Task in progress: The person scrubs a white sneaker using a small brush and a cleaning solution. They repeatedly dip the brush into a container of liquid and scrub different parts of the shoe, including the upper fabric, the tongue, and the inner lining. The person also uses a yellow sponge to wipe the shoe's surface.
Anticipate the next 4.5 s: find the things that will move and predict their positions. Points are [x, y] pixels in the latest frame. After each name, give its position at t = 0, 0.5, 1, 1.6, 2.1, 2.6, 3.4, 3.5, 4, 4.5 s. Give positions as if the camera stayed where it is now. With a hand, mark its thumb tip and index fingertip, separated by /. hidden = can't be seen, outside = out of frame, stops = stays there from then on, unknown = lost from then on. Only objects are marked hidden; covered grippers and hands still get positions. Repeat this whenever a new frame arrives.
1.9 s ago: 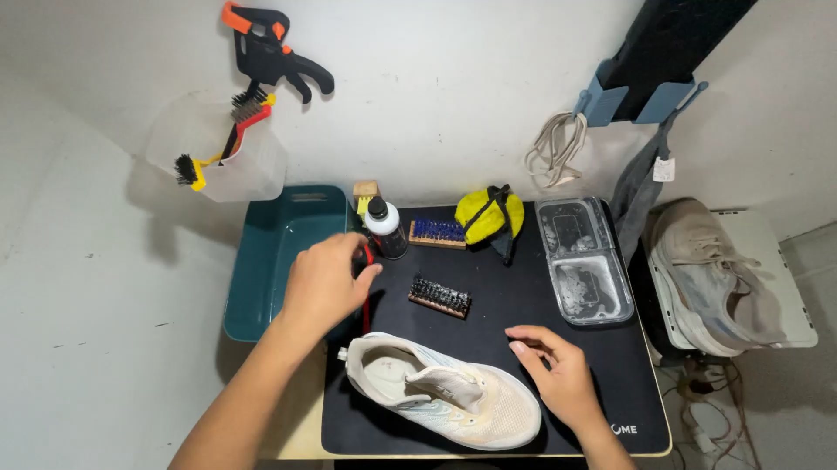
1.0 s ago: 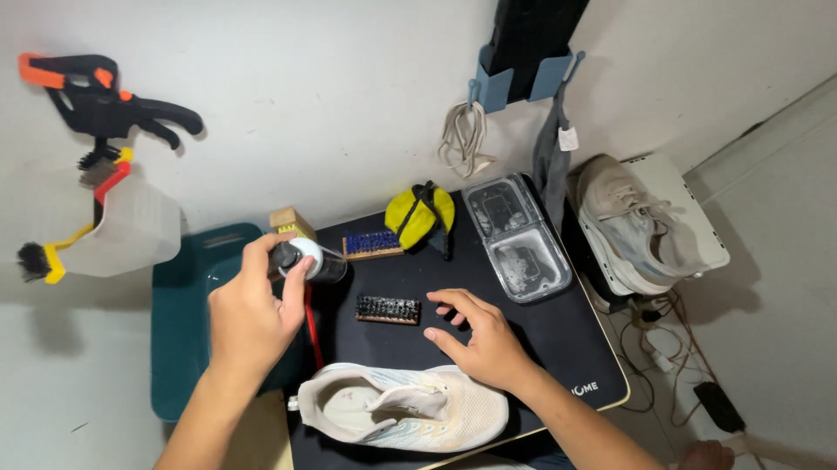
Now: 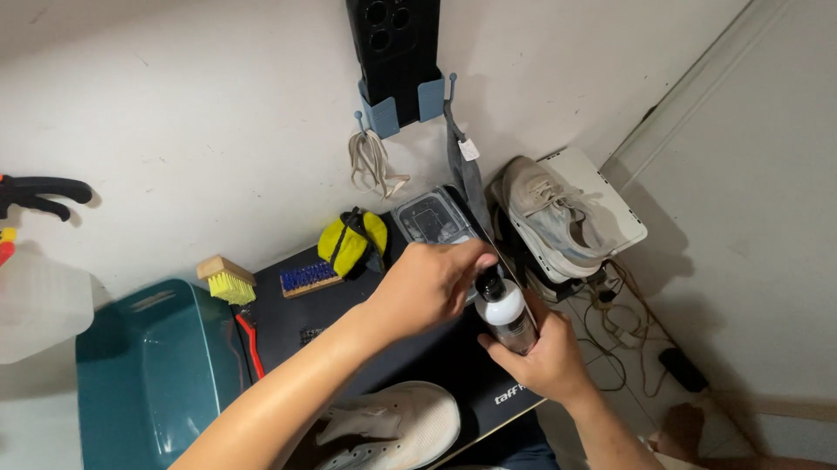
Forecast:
black and white cleaner bottle: [506, 313] [516, 315] [522, 281] [519, 269] [518, 264] stops
left hand: [488, 263]/[469, 275] [493, 234]/[505, 250] [378, 301]/[378, 287] [341, 317]/[341, 299] [336, 321]/[339, 303] [332, 327]/[336, 305] stops
right hand: [483, 340]/[499, 300] [493, 339]/[512, 295] [515, 298]/[541, 273] [515, 288]/[543, 260] [516, 284]/[539, 253] [516, 281]/[535, 250] stops

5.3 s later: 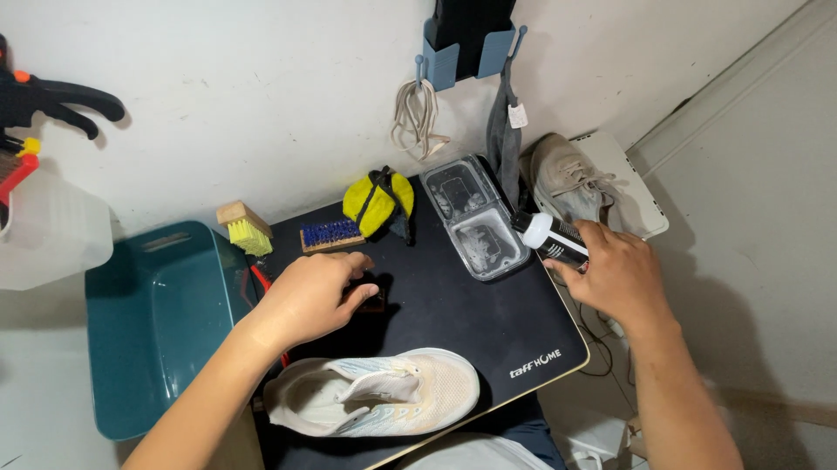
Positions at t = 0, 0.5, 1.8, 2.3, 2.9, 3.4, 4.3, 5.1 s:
black and white cleaner bottle: [553, 240] [554, 242] [397, 250] [286, 222] [266, 206] [276, 223] [274, 230] [265, 232]
wooden brush with black bristles: [374, 302] [374, 302] [374, 302] [374, 302] [355, 294] [370, 290] [476, 222] [482, 227]
left hand: [367, 288]/[368, 267] [370, 290]/[371, 270] [382, 222]/[388, 196] [257, 188]/[247, 160] [256, 179]/[240, 158] [269, 199]/[252, 183] [261, 211]/[241, 204] [267, 264]/[239, 249]
right hand: [553, 264]/[577, 227] [550, 268]/[578, 231] [357, 287]/[381, 262] [261, 266]/[275, 224] [355, 328]/[362, 282] [381, 311]/[388, 282] [474, 237]/[482, 214] [473, 238]/[483, 218]

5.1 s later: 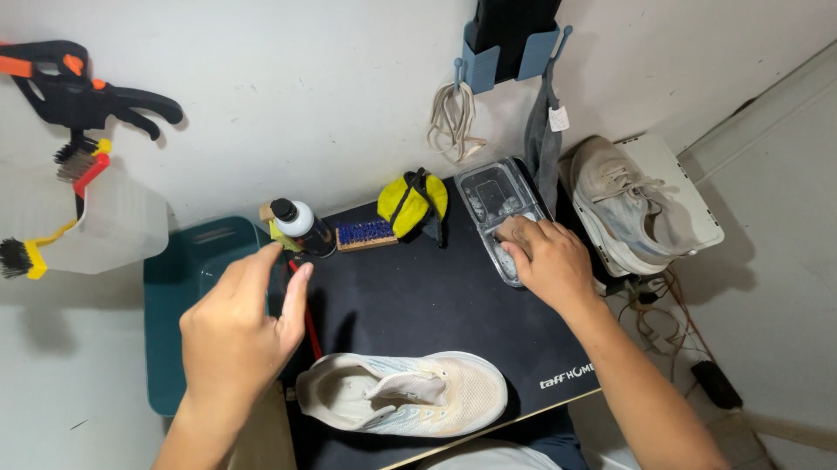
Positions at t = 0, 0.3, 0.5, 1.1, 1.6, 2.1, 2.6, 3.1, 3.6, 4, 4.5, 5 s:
wooden brush with black bristles: [515, 232] [512, 235] [512, 237] [512, 238] [516, 237] [521, 233] [530, 236] [532, 240] [520, 234] stops
white unlaced sneaker: [403, 394] [403, 394] [403, 394] [401, 399] [401, 398] [402, 395] [402, 399] [403, 396] [401, 369] stops
left hand: [300, 264]/[274, 248] [332, 328]/[314, 307] [348, 366]/[341, 365] [393, 395]/[385, 397] [407, 396]/[381, 414] [399, 378]/[416, 381] [402, 433]/[402, 369] [389, 402]/[410, 380] [392, 379]/[408, 343] [386, 387]/[408, 346] [387, 398]/[409, 350] [390, 403]/[412, 352]
right hand: [505, 244]/[516, 224] [502, 247]/[515, 222] [505, 248]/[516, 225] [503, 248]/[515, 223] [508, 245]/[520, 221] [514, 240]/[532, 208] [523, 234]/[545, 213] [530, 236]/[549, 213] [518, 237]/[536, 210] [515, 242]/[534, 216] [511, 241]/[525, 213] [530, 233]/[537, 210]

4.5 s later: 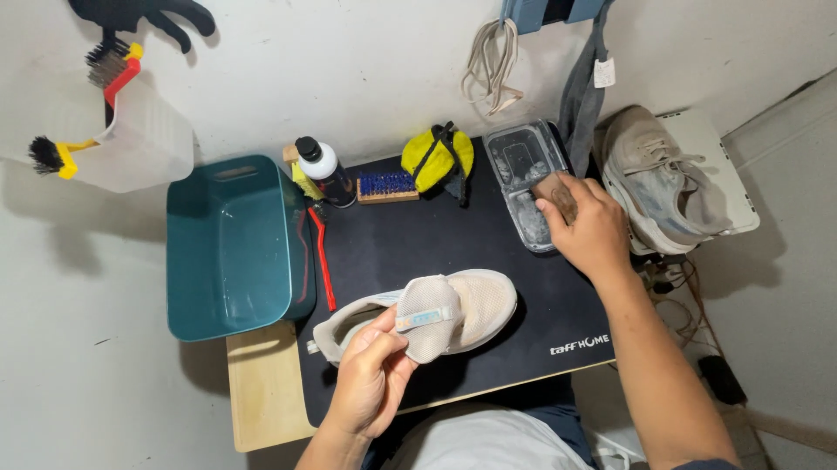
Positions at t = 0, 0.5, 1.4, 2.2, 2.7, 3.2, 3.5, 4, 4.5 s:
wooden brush with black bristles: [555, 196] [559, 195] [559, 189] [458, 327] [424, 366] [417, 378] [419, 382] [449, 330] [448, 347]
white unlaced sneaker: [416, 319] [417, 319] [412, 324] [401, 328] [404, 331] [405, 327] stops
left hand: [407, 338]/[431, 296] [409, 344]/[434, 299] [420, 328]/[441, 301] [397, 310]/[423, 284] [401, 309]/[418, 312] [399, 308]/[429, 282] [401, 307]/[429, 282] [398, 317]/[421, 286] [400, 316]/[425, 284]
right hand: [543, 201]/[561, 173] [564, 193]/[573, 171] [564, 194]/[573, 169] [457, 345]/[456, 306] [413, 386]/[418, 340] [399, 397]/[412, 357] [404, 403]/[411, 359] [442, 337]/[446, 309] [442, 350]/[446, 321]

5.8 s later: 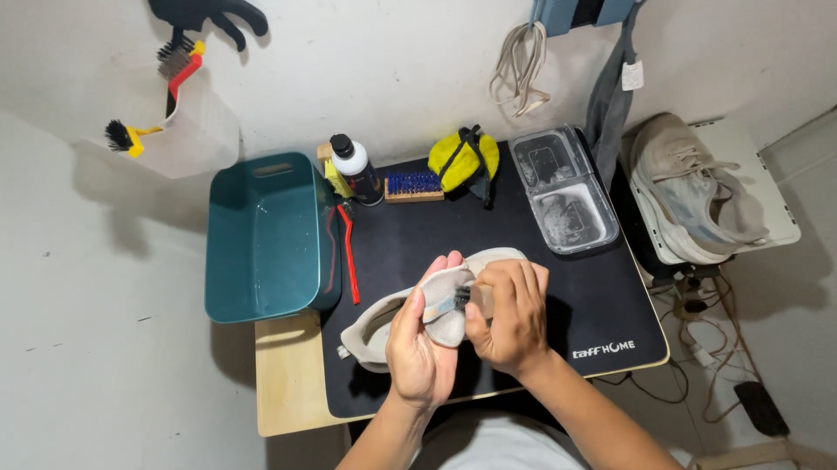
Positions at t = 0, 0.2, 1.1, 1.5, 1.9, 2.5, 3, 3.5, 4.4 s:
wooden brush with black bristles: [476, 299] [517, 263] [535, 324] [559, 353] [558, 323] [565, 349] [562, 367] [550, 353] [505, 302]
white unlaced sneaker: [438, 309] [438, 312] [451, 324] [474, 323] [472, 328] [476, 304] [476, 313] [470, 310] [458, 308]
left hand: [417, 292]/[442, 262] [428, 303]/[434, 269] [483, 302]/[494, 275] [510, 305]/[511, 269] [504, 340]/[493, 303] [477, 317]/[513, 292] [476, 300]/[488, 306] [486, 305]/[478, 317] [483, 312]/[498, 293]
right hand: [471, 304]/[479, 287] [528, 263]/[517, 250] [502, 332]/[520, 314] [528, 353]/[545, 333] [528, 328]/[542, 313] [531, 362]/[568, 312] [543, 347]/[544, 330] [553, 335]/[548, 301] [491, 300]/[512, 255]

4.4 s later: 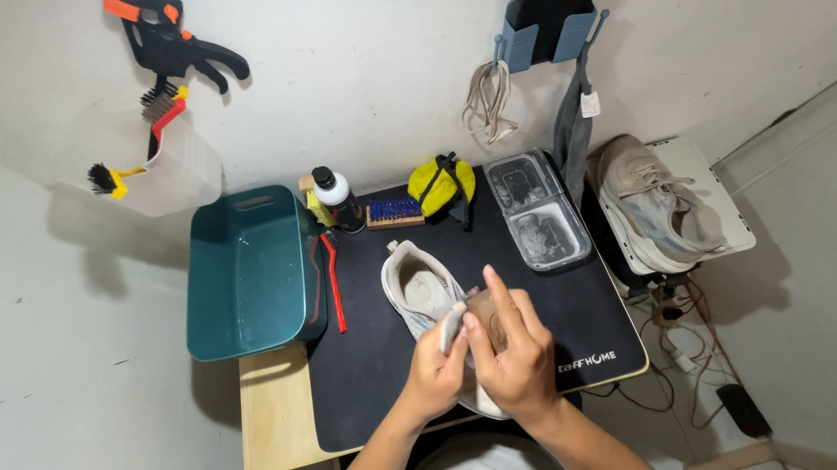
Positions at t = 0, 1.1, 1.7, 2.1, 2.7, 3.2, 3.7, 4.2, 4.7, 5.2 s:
wooden brush with black bristles: [487, 317] [500, 286] [518, 259] [508, 288] [516, 262] [548, 254] [525, 282] [512, 291] [486, 299] [485, 288]
white unlaced sneaker: [442, 326] [449, 324] [457, 328] [452, 328] [458, 327] [466, 326] [460, 326] [456, 327] [448, 315] [450, 316]
left hand: [466, 328]/[480, 308] [477, 330]/[486, 339] [479, 329]/[484, 345] [478, 330]/[490, 324] [473, 318]/[487, 296] [474, 319]/[480, 329] [469, 315]/[482, 312] [473, 322]/[486, 301] [475, 312]/[486, 317] [475, 316]/[491, 303]
right hand: [473, 316]/[490, 271] [487, 280]/[504, 246] [505, 246]/[520, 216] [494, 278]/[507, 248] [503, 255]/[520, 220] [534, 246]/[551, 211] [510, 276]/[530, 240] [499, 287]/[515, 248] [476, 293]/[479, 266] [475, 285]/[475, 261]

